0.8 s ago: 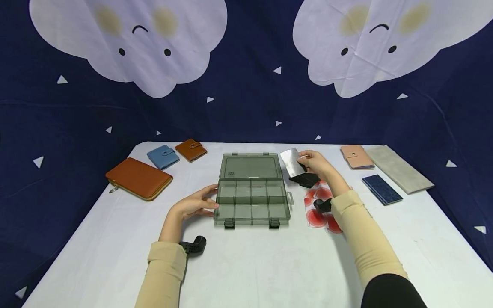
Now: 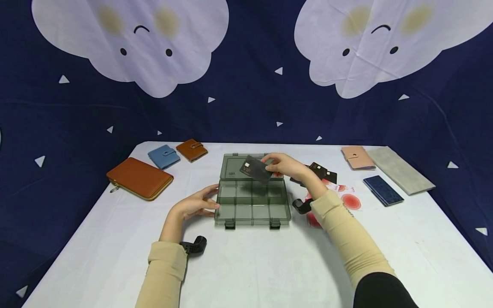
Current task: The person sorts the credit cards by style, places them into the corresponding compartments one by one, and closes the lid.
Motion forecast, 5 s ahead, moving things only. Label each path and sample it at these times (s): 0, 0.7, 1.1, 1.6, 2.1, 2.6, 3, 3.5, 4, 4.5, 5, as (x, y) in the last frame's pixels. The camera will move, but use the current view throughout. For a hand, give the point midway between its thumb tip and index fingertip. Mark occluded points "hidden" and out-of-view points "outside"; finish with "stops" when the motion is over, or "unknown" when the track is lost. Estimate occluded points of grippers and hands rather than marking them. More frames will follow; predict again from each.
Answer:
black credit card: (257, 169) (236, 189) (234, 190) stops
black credit card: (317, 169) (317, 169) (317, 169) (317, 169) (317, 169) (315, 170) (313, 171) (312, 171) (308, 168) (299, 162) (278, 164)
right hand: (263, 164) (246, 182) (244, 186) (246, 188) (265, 168) (303, 166) (317, 173) (317, 174) (315, 165) (304, 161) (283, 159)

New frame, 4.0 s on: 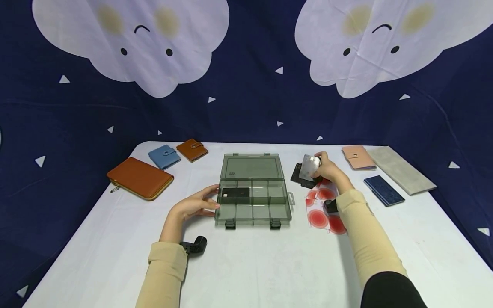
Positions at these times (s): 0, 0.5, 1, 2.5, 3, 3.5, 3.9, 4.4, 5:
black credit card: (309, 168) (299, 162) (278, 164) (268, 194) stops
right hand: (315, 165) (305, 161) (283, 159) (270, 186) (290, 167) (301, 170) (305, 175) (307, 177) (309, 162)

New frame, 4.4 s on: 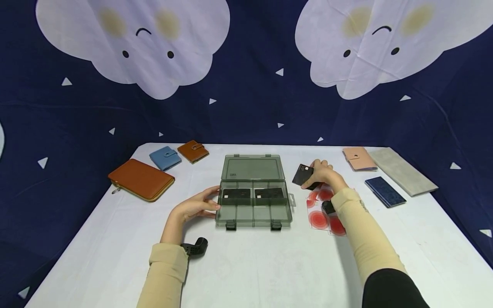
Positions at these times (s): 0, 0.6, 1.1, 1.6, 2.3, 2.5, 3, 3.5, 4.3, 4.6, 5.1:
black credit card: (303, 175) (304, 169) (282, 158) (254, 167) (239, 188) (237, 189) (236, 192) stops
right hand: (308, 178) (310, 163) (287, 156) (261, 164) (250, 184) (249, 185) (246, 187) (247, 187) (298, 172) (309, 176) (310, 172)

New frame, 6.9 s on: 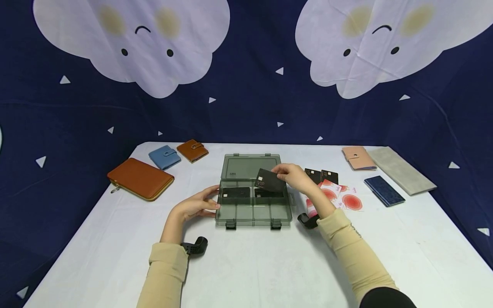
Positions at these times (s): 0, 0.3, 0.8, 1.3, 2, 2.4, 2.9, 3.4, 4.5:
black credit card: (270, 181) (269, 190) (268, 192) stops
black credit card: (313, 176) (313, 176) (313, 176) (308, 174) (303, 172) (305, 174) (303, 171) (279, 156) (237, 192)
right hand: (275, 174) (274, 185) (273, 186) (294, 173) (300, 177) (310, 174) (310, 174) (287, 154) (248, 186)

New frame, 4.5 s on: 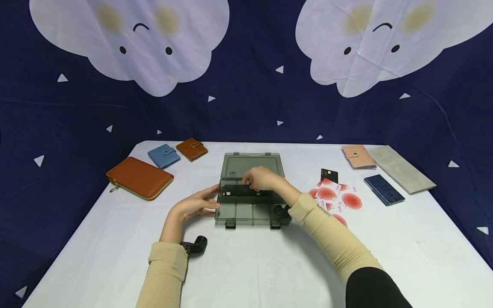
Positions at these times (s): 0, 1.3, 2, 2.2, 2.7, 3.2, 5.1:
black credit card: (329, 176) hidden (306, 171) (308, 173) (304, 168) (280, 172) (268, 193)
right hand: (248, 185) (317, 181) (311, 173) (313, 174) (309, 164) (287, 167) unknown

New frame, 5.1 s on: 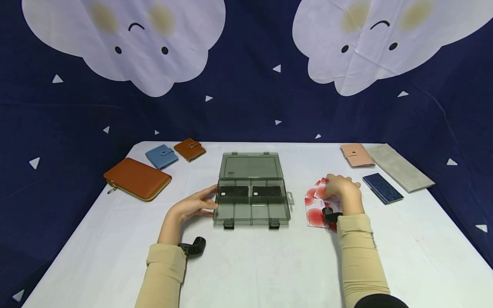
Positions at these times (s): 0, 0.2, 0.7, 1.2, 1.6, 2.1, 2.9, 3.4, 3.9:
red and white card: hidden (323, 188) (313, 186) (308, 181) (301, 169) (263, 185) (234, 211) stops

